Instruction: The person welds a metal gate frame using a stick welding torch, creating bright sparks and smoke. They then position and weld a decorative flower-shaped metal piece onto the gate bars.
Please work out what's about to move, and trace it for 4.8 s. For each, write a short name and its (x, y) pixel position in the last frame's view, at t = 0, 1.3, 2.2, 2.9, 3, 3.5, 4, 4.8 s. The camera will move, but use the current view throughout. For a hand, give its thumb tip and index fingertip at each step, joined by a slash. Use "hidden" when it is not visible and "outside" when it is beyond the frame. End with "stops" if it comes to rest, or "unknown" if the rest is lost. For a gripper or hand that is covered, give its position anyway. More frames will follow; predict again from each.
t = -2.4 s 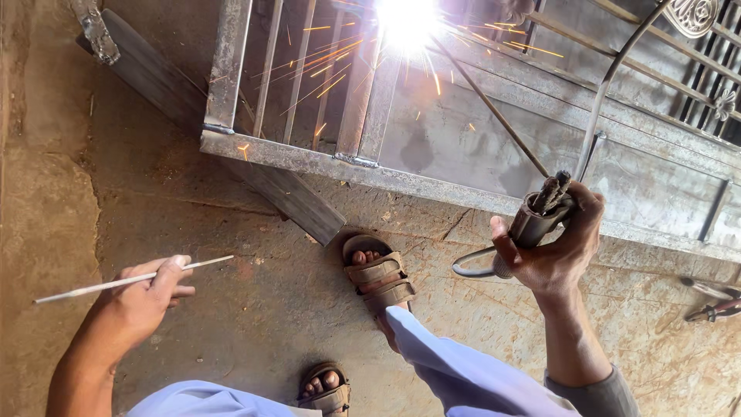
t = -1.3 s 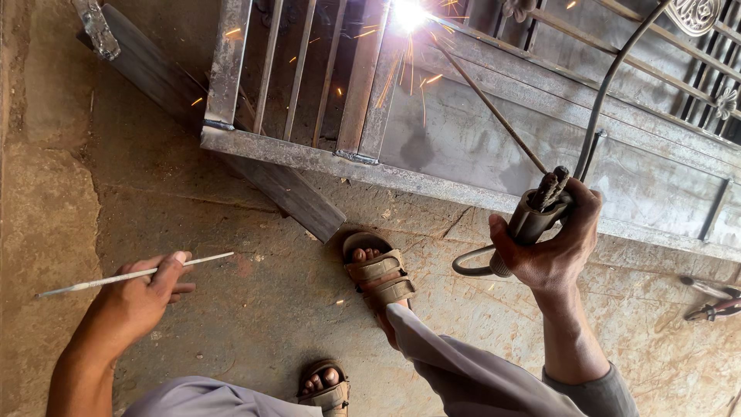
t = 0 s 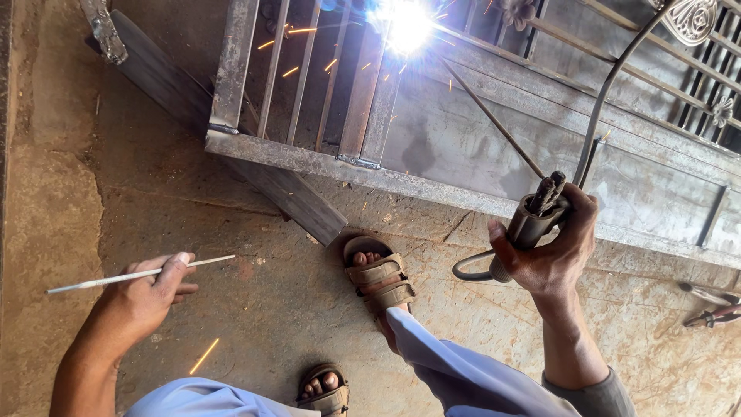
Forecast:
welding electrode holder with cable: (535, 219) (526, 220) (522, 222) (520, 223) (520, 223) (520, 223) (519, 225) (535, 211)
spare welding rod: (141, 275) (146, 273) (154, 269) (153, 269) (153, 269) (151, 268) (152, 268) (189, 255)
left hand: (185, 261)/(189, 265) (184, 260)/(191, 259) (189, 259)/(194, 269) (192, 257)/(191, 270) (192, 257)/(190, 268) (188, 258)/(191, 269) (188, 256)/(193, 260) (212, 246)/(211, 262)

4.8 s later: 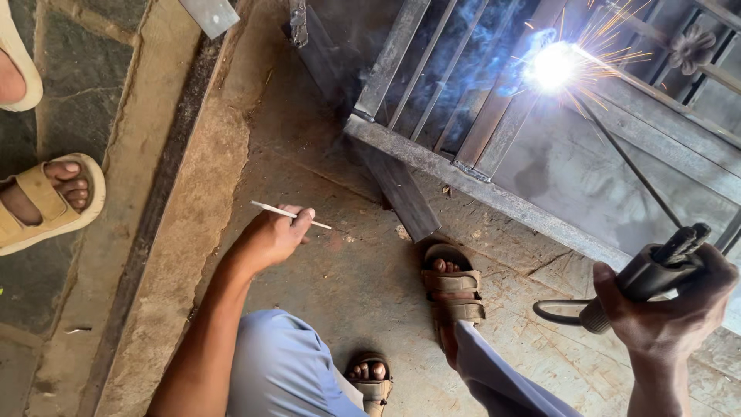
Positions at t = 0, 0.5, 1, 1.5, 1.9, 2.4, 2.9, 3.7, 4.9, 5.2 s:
welding electrode holder with cable: (648, 275) (640, 281) (632, 279) (629, 278) (627, 278) (625, 277) (623, 277) (629, 277) (617, 275) (614, 274)
spare welding rod: (291, 215) (272, 218) (260, 218) stops
left hand: (311, 213)/(305, 227) (302, 216)/(294, 228) (294, 216)/(290, 220) (291, 217)/(288, 223) (293, 215)/(287, 222) (292, 216)/(288, 222) (292, 217)/(286, 224) (295, 216)/(289, 226) (294, 216)/(288, 228) (293, 214)/(292, 222)
right hand: (608, 270)/(683, 260) (592, 274)/(679, 261) (588, 269)/(675, 254) (586, 269)/(673, 253) (584, 270)/(671, 252) (579, 270)/(670, 251) (577, 269)/(666, 250) (583, 267)/(667, 251) (573, 269)/(653, 246) (571, 267)/(652, 245)

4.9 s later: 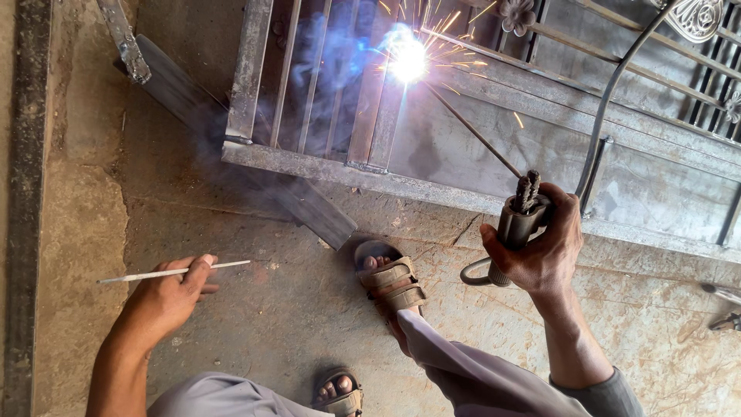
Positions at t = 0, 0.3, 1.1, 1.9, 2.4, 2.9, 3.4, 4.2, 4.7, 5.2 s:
welding electrode holder with cable: (520, 221) (518, 221) (513, 221) (509, 219) (627, 269) outside outside hidden hidden hidden
spare welding rod: (174, 272) (175, 271) (174, 273) (175, 272) (224, 294) outside hidden hidden hidden hidden
left hand: (211, 260)/(210, 274) (209, 259)/(213, 267) (209, 262)/(212, 269) (215, 257)/(216, 270) (244, 248)/(241, 259) outside unknown
right hand: (486, 227)/(539, 188) (484, 226)/(538, 187) (481, 227)/(533, 188) (479, 225)/(528, 186) (675, 230)/(658, 229) outside outside unknown

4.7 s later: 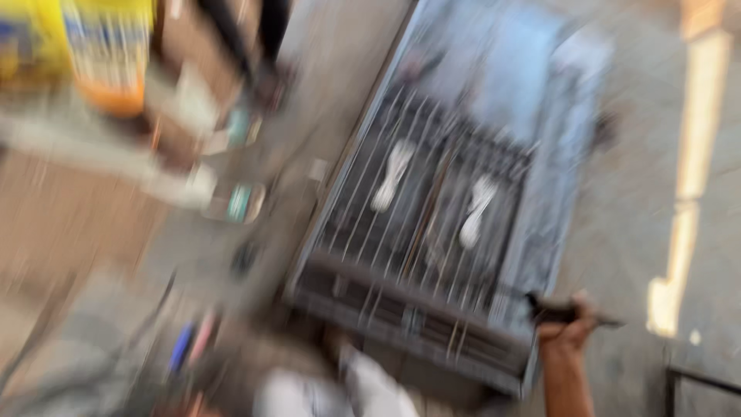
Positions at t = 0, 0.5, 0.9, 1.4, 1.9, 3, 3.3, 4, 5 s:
welding electrode holder with cable: (562, 313) (447, 327) (404, 332) (532, 338) (483, 341) (205, 310) (164, 289) (200, 268) (221, 251)
spare welding rod: (162, 303) (249, 315) (220, 352) (216, 278) hidden (247, 96) (256, 117) (274, 163) (286, 194)
left hand: (199, 379)/(182, 368) (248, 320)/(235, 311) (229, 358)/(224, 358) (218, 299)/(217, 287) (251, 201)/(265, 190) (259, 105)/(251, 120) (258, 132)/(241, 134) (277, 170)/(275, 171) (283, 200)/(282, 198)
right hand: (577, 285)/(569, 293) (427, 335)/(452, 304) (390, 345)/(409, 311) (527, 305)/(554, 307) (508, 321)/(504, 327) (218, 291)/(222, 341) (182, 276)/(173, 339) (208, 257)/(211, 290) (226, 243)/(230, 276)

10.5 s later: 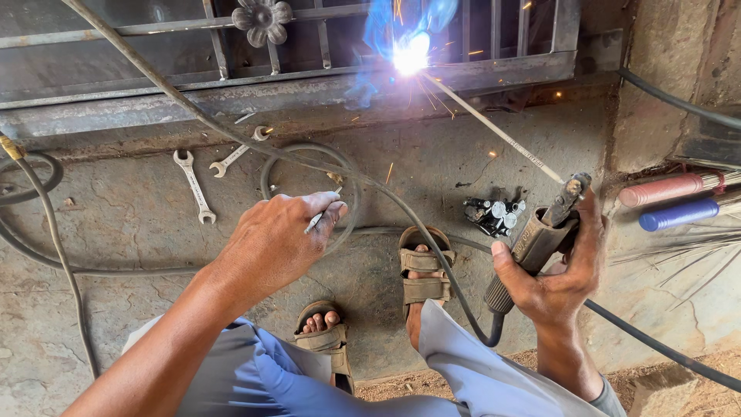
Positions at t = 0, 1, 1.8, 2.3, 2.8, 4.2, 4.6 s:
welding electrode holder with cable: (535, 246) (534, 245) (533, 240) (533, 241) (532, 233) stops
left hand: (339, 212)/(333, 218) (341, 212)/(339, 210) (337, 209)/(337, 209) (334, 213)/(332, 218) (335, 208)/(336, 209) (333, 203)/(335, 199) (334, 204)/(334, 203)
right hand: (503, 245)/(586, 189) (501, 245)/(584, 192) (501, 240)/(582, 183) (501, 241)/(584, 187) (500, 236)/(583, 178) (501, 230)/(579, 173) (500, 232)/(575, 176)

